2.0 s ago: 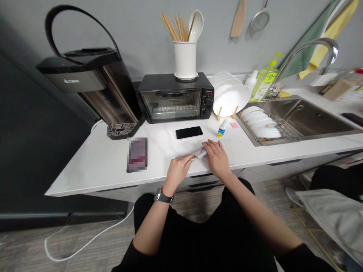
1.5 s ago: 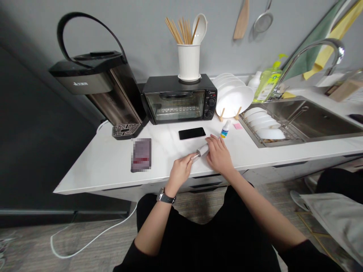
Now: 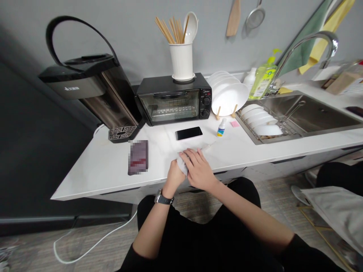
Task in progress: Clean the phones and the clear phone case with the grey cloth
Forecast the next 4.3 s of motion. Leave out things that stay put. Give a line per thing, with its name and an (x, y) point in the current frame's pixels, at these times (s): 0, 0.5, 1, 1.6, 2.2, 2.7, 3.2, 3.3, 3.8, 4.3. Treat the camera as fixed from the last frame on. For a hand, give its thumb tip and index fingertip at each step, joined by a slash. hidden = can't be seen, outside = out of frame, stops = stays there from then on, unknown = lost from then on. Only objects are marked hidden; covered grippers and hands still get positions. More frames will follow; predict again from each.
grey cloth: (182, 164) (189, 159) (199, 154) (192, 159) (192, 159) (199, 154) (204, 150) (193, 158) (200, 152) (205, 149)
right hand: (189, 170)/(181, 153) (197, 162)/(189, 146) (204, 160)/(196, 145) (199, 163)/(191, 148) (200, 164)/(191, 148) (204, 159)/(196, 143) (209, 156)/(200, 140) (201, 164)/(191, 148) (204, 159)/(196, 142) (209, 156)/(201, 139)

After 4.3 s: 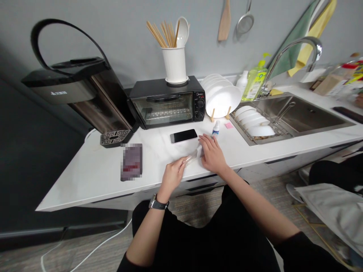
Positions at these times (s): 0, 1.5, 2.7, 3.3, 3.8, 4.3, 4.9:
grey cloth: (200, 152) (187, 162) (192, 157) (198, 153) (195, 155) (189, 160) (196, 156)
right hand: (204, 159)/(196, 142) (195, 167)/(185, 153) (199, 162)/(191, 148) (202, 159)/(195, 145) (200, 160)/(193, 148) (196, 165)/(187, 152) (200, 161)/(193, 149)

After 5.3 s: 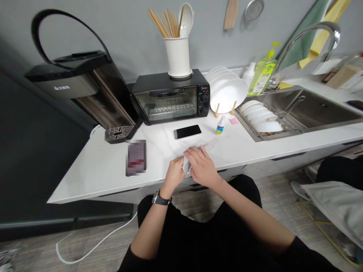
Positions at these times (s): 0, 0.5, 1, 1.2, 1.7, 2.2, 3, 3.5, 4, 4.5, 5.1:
clear phone case: (202, 148) (204, 148) (204, 147) (196, 152) (197, 151) (203, 149) (199, 153) stops
grey cloth: (187, 164) (186, 165) (187, 164) (198, 152) (194, 157) (189, 162) (206, 149) (207, 147) (206, 147) (200, 151) (203, 148)
left hand: (187, 162)/(190, 166) (186, 162)/(191, 165) (186, 161)/(191, 163) (189, 160)/(195, 158) (188, 161)/(194, 162) (187, 162)/(192, 164) (192, 160)/(197, 157) stops
right hand: (193, 167)/(184, 153) (193, 166)/(184, 153) (195, 166)/(185, 153) (204, 157)/(195, 145) (201, 161)/(192, 147) (196, 166)/(186, 151) (208, 154)/(201, 140) (208, 153)/(201, 140) (209, 153)/(201, 141) (205, 156)/(197, 142) (207, 153)/(198, 141)

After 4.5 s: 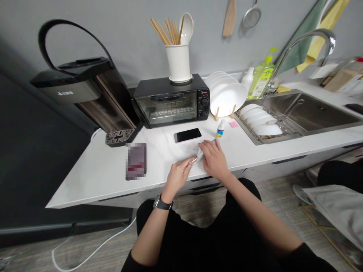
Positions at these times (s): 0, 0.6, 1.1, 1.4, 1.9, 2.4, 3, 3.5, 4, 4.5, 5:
clear phone case: (197, 156) (198, 156) (197, 157) (190, 154) (192, 144) (190, 148) (187, 157) stops
grey cloth: (200, 154) (203, 152) (197, 156) (201, 155) (200, 156) (208, 140) (196, 149) stops
left hand: (191, 164)/(196, 162) (191, 163)/(196, 161) (189, 163)/(194, 163) (183, 154)/(183, 152) (193, 152)/(195, 146) (187, 155)/(185, 146) (184, 156)/(184, 150) stops
right hand: (206, 159)/(197, 146) (207, 156)/(199, 144) (202, 159)/(193, 149) (207, 152)/(200, 147) (202, 151)/(201, 159) (212, 139)/(205, 132) (201, 144)/(199, 147) (201, 145)/(200, 148) (201, 145)/(202, 148) (201, 144)/(204, 150) (201, 146)/(201, 148)

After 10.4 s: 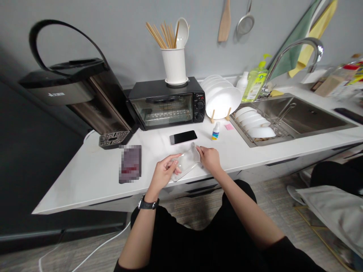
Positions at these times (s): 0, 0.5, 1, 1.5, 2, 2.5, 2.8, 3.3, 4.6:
clear phone case: (184, 162) (184, 162) (183, 160) (188, 151) (190, 155) (189, 157) (187, 158) (187, 159) (194, 157)
grey cloth: (195, 153) (195, 154) (194, 152) (197, 150) (182, 160) (183, 163) (187, 159) (191, 161) (174, 169)
left hand: (179, 161)/(181, 155) (178, 160)/(180, 154) (178, 158)/(178, 154) (180, 160)/(179, 158) (179, 165)/(181, 167) (179, 165)/(181, 169) (179, 163)/(182, 165) (178, 165)/(184, 165) (177, 166)/(177, 174)
right hand: (196, 148)/(199, 154) (197, 149)/(197, 152) (197, 149)/(195, 149) (201, 144)/(201, 151) (181, 159)/(179, 157) (185, 160)/(184, 157) (187, 157)/(186, 155) (191, 160)/(187, 154) (177, 163)/(172, 157)

